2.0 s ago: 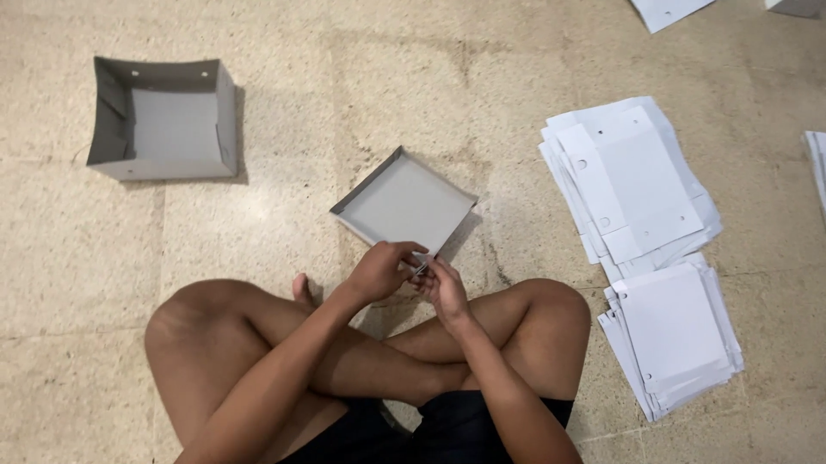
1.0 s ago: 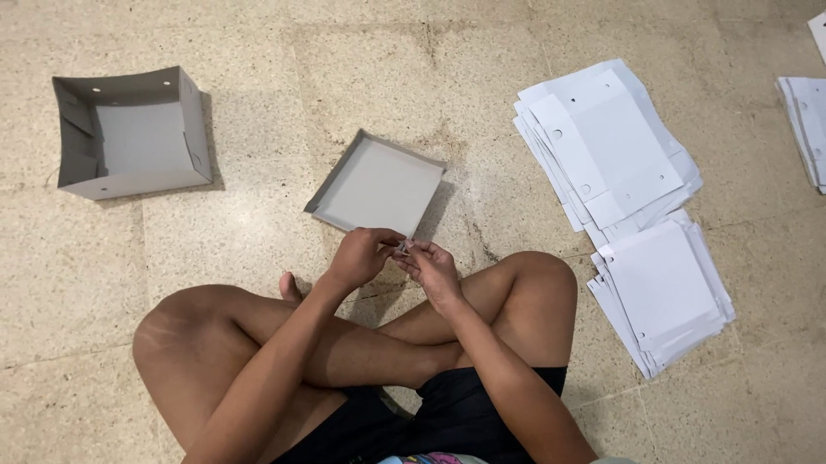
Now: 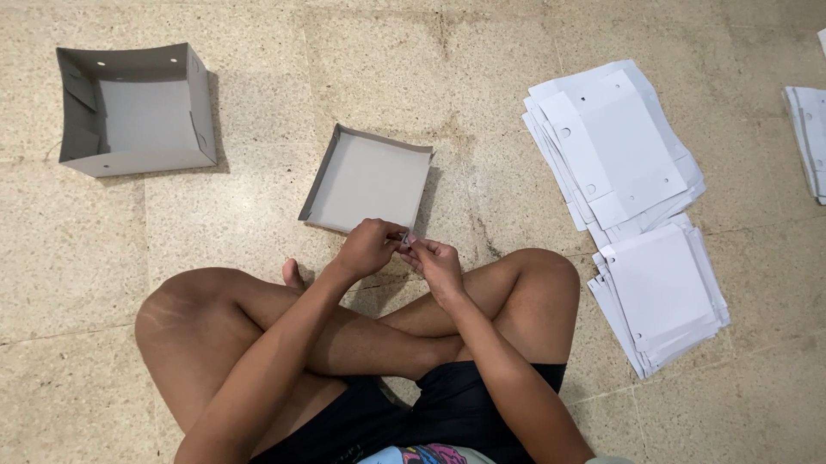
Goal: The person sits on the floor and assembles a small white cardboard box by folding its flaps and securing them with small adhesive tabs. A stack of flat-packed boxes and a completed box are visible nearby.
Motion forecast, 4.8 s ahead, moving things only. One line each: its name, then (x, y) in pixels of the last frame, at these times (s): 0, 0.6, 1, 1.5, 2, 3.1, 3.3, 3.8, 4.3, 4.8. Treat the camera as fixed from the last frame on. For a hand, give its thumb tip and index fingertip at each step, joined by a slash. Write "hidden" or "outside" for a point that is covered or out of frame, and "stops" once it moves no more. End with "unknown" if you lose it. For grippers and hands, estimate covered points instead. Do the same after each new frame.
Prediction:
right hand: (409, 236)/(405, 244) (411, 241)/(405, 245) (410, 243)/(405, 247) (407, 247)/(404, 248) (406, 250)/(404, 251) (405, 247)/(404, 243) (400, 249)/(402, 240) stops

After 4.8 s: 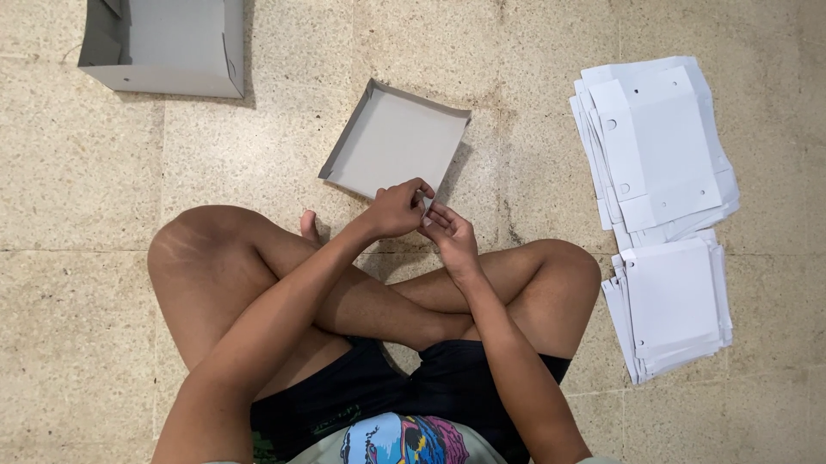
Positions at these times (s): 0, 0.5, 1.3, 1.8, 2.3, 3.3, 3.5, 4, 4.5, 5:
shallow white and gray cardboard box lid: (396, 144) (399, 143) (421, 138) (460, 153) (450, 149) (410, 152) (389, 168) (384, 160) stops
left hand: (417, 208)/(431, 197) (420, 210)/(431, 199) (435, 207)/(430, 214) (410, 179)/(413, 180) (400, 167)/(400, 160) (437, 213)/(442, 197) (445, 200)/(447, 201) (441, 200)/(449, 202) (443, 203)/(451, 203) (446, 206)/(452, 207)
right hand: (424, 221)/(427, 203) (426, 222)/(427, 204) (431, 222)/(439, 202) (462, 205)/(499, 199) (498, 202)/(505, 186) (455, 203)/(454, 191) (454, 203)/(452, 188) (440, 215)/(455, 188) stops

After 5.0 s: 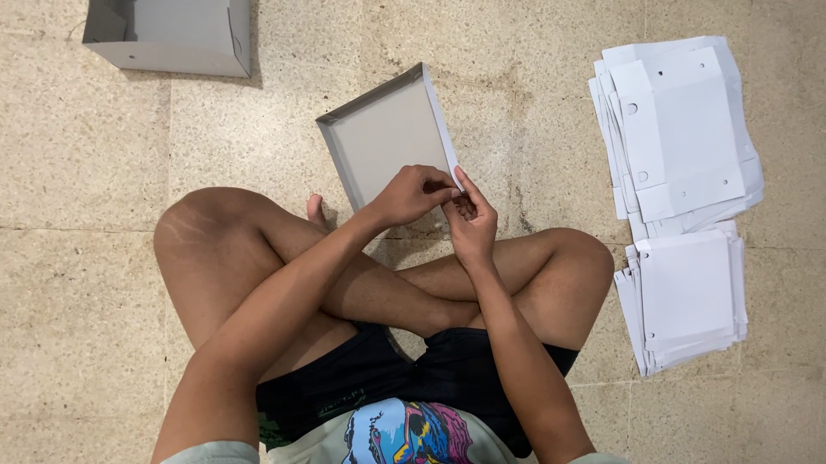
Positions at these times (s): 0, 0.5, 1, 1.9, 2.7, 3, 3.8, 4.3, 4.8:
left hand: (456, 192)/(463, 193) (456, 191)/(462, 193) (456, 190)/(460, 191) (455, 183)/(459, 184) (454, 179)/(459, 176) stops
right hand: (444, 197)/(462, 170) (441, 196)/(466, 169) (443, 197)/(466, 168) (451, 195)/(464, 178) (453, 192)/(457, 188) stops

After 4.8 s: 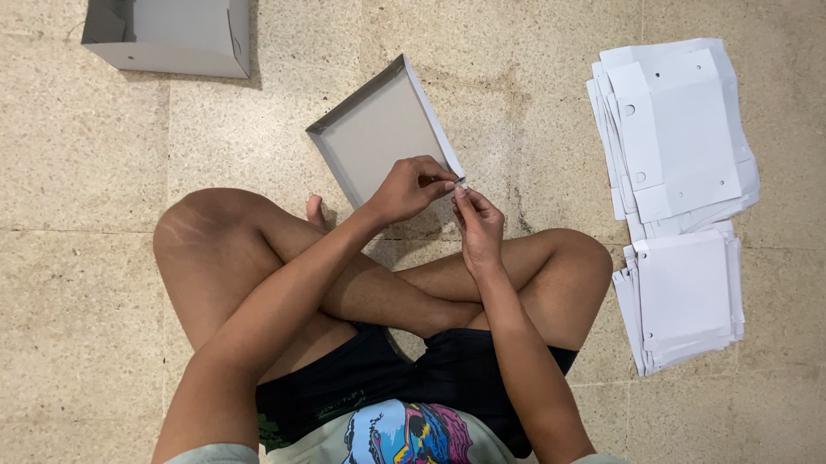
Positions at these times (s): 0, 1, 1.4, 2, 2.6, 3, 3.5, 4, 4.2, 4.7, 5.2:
left hand: (454, 182)/(460, 177) (449, 185)/(453, 184) (448, 182)/(452, 186) (444, 182)/(447, 187) (446, 185)/(446, 191) (445, 184)/(448, 190) (446, 188)/(452, 193) (447, 187)/(446, 194) (445, 188)/(441, 194) (434, 188)/(431, 194) (408, 200)/(408, 203)
right hand: (456, 189)/(455, 191) (450, 193)/(454, 194) (449, 195)/(452, 192) (446, 197)/(457, 187) (443, 199)/(458, 178) (444, 199)/(458, 179) (446, 200)/(460, 180) (449, 199)/(455, 180) (447, 201)/(455, 177) (452, 199)/(456, 176) (417, 227)/(419, 211)

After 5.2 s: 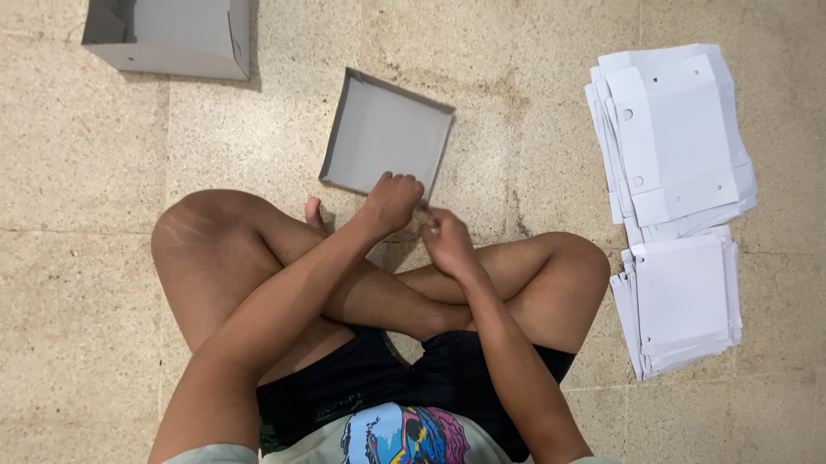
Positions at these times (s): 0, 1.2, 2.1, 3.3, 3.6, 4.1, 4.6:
shallow white and gray cardboard box lid: (388, 137) (442, 141) (431, 137) stops
left hand: (409, 201)/(408, 204) (389, 188)/(395, 179) (371, 183)/(378, 181) (374, 189)/(380, 185) stops
right hand: (418, 228)/(420, 211) (482, 200)/(480, 200) (474, 201)/(471, 198) stops

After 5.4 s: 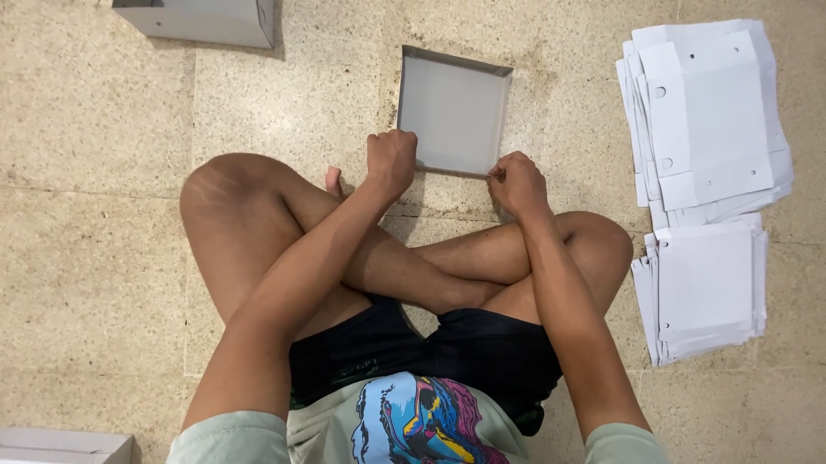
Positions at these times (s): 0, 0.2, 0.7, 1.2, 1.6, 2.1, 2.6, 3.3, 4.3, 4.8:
left hand: (397, 160)/(402, 157) (398, 162)/(403, 159) (395, 167)/(401, 163) (401, 170)/(409, 163) (398, 155)/(393, 116) (400, 161)/(401, 154) (401, 157)/(404, 157) (397, 156)/(399, 137) (408, 169)/(417, 162) (438, 203)/(429, 169)
right hand: (491, 178)/(491, 179) (491, 177)/(492, 180) (491, 180)/(493, 177) (490, 176)/(488, 164) (488, 163)/(499, 141) (486, 169)/(495, 144) (484, 172)/(486, 154) (485, 167)/(497, 143) (494, 171)/(508, 146) (491, 172)/(485, 168)

